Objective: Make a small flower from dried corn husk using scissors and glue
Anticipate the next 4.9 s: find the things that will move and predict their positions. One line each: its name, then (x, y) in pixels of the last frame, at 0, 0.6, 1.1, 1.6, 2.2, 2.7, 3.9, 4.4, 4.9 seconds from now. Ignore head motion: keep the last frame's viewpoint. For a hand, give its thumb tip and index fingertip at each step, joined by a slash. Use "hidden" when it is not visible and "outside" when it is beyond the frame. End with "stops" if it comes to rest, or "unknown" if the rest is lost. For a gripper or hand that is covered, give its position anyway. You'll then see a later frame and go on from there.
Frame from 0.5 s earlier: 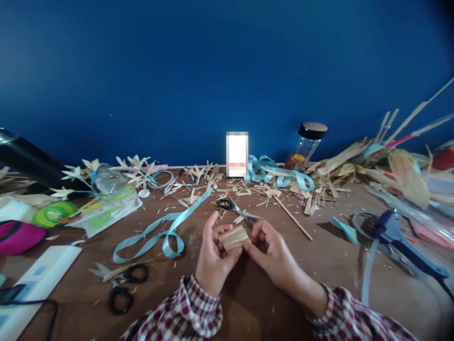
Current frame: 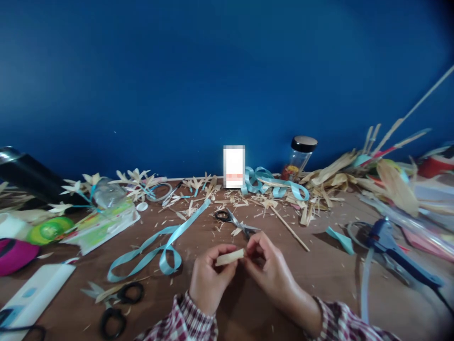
rectangular piece of dried corn husk: (231, 257) (227, 263) (229, 260) (229, 259) (229, 256) (219, 266) hidden hidden (231, 261)
left hand: (235, 262)/(236, 251) (227, 265)/(231, 257) (237, 259)/(234, 260) (241, 261)/(240, 254) (242, 261)/(241, 268) (227, 267)/(228, 275) unknown
right hand: (244, 258)/(248, 254) (249, 262)/(244, 254) (243, 255)/(245, 245) (243, 256)/(246, 246) (245, 246)/(245, 236) (253, 231)/(254, 235) (302, 244)/(304, 248) (329, 255)/(323, 259) (265, 249)/(262, 249)

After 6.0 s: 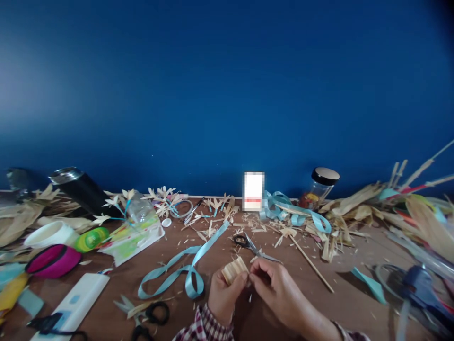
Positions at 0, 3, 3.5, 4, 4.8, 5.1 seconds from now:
large black-handled scissors: (253, 249) (253, 249) (253, 249) (262, 243) (277, 260) (268, 252)
left hand: (245, 270)/(244, 277) (249, 273)/(247, 281) (250, 273)/(247, 274) (249, 273)/(246, 275) (245, 268)/(243, 253) (242, 266)/(239, 261)

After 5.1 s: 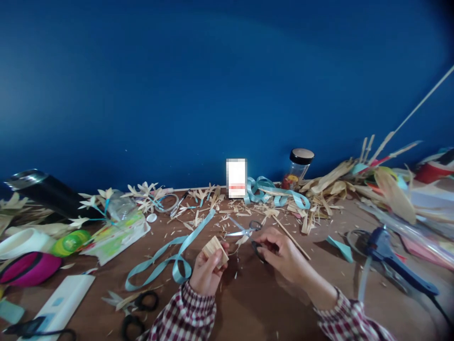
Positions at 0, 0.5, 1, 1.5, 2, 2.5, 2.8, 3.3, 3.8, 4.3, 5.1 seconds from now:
rectangular piece of dried corn husk: (215, 250) (209, 245) (202, 243) (204, 244) (214, 249) (217, 254) (219, 255) (204, 244) stops
large black-handled scissors: (250, 233) (246, 253) (240, 257) (234, 268) (237, 266) (239, 265) (240, 266) (234, 269) (231, 281) (232, 278) (232, 274)
left hand: (222, 248)/(221, 244) (216, 242)/(212, 244) (203, 239)/(204, 242) (207, 239)/(205, 242) (218, 244)/(217, 249) (223, 251)/(222, 255) (224, 251)/(223, 256) (208, 240)/(206, 243) stops
right hand: (259, 248)/(254, 246) (253, 260)/(249, 260) (246, 280)/(245, 277) (243, 270)/(249, 270) (245, 276)/(239, 280) (236, 295)/(239, 277) (234, 293)/(239, 274) (239, 294)/(229, 271) (247, 295)/(230, 292) (250, 295)/(231, 294) (250, 288)/(234, 287)

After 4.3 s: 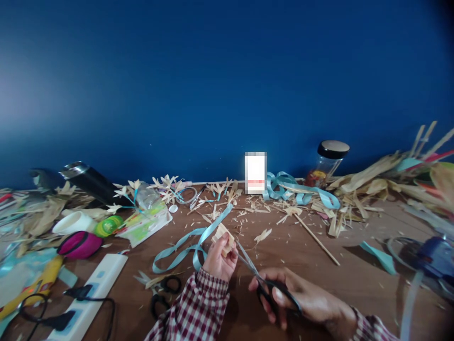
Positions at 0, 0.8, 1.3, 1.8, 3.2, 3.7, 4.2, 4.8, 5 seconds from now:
large black-handled scissors: (259, 277) (261, 272) (261, 273) (261, 272) (263, 271) stops
right hand: (275, 295)/(252, 290) (275, 287)/(255, 284) (275, 288)/(255, 285) (275, 286)/(255, 283) (273, 280)/(256, 284) (275, 275)/(256, 282) (276, 273)/(258, 283) stops

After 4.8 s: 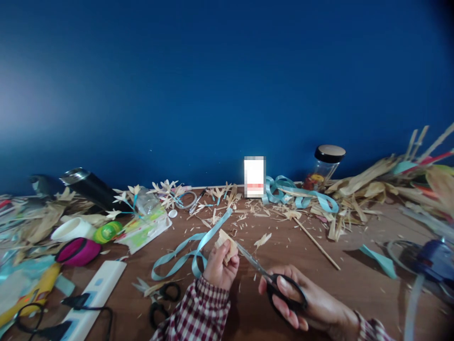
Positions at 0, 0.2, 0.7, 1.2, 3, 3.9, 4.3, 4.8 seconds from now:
rectangular piece of dried corn husk: (226, 242) (225, 242) (225, 242) (225, 244) (241, 254) (249, 260) (253, 262) (241, 253)
large black-handled scissors: (267, 276) (267, 276) (270, 277) (273, 281) hidden (267, 315) stops
left hand: (229, 241)/(226, 244) (230, 242)/(225, 245) (230, 240)/(224, 242) (231, 241)/(226, 242) (251, 253)/(247, 259) (260, 264)/(258, 268) (262, 264)/(260, 267) (253, 254)/(249, 258)
right hand: (275, 278)/(259, 291) (274, 279)/(259, 291) (276, 280)/(261, 293) (278, 284)/(266, 297) unknown

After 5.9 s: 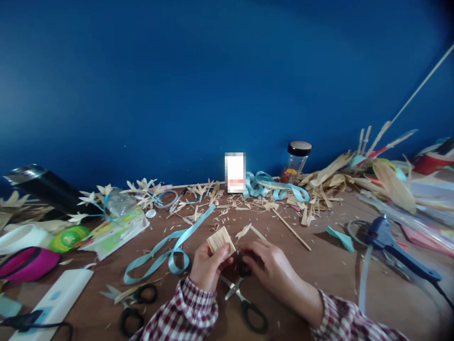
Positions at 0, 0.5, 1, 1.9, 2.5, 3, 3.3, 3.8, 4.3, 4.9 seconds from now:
rectangular piece of dried corn husk: (221, 242) (241, 261) (244, 262) (243, 265) (248, 265) (235, 245) (239, 251) (243, 243) (243, 241) (240, 245)
left hand: (230, 243)/(227, 241) (237, 251)/(238, 251) (238, 252)/(238, 250) (236, 251)/(238, 253) (243, 259)/(242, 252) (234, 248)/(232, 248) (243, 255)/(240, 253) (235, 244)/(234, 244) (241, 252)/(235, 245) (240, 252)/(234, 242)
right hand: (246, 259)/(240, 255) (247, 250)/(251, 257) (247, 248)/(250, 251) (253, 254)/(249, 252) (250, 250)/(252, 244) (252, 248)/(249, 243) (243, 257)/(246, 261) (248, 247)/(252, 256) (248, 247)/(251, 257) (252, 239)/(249, 258)

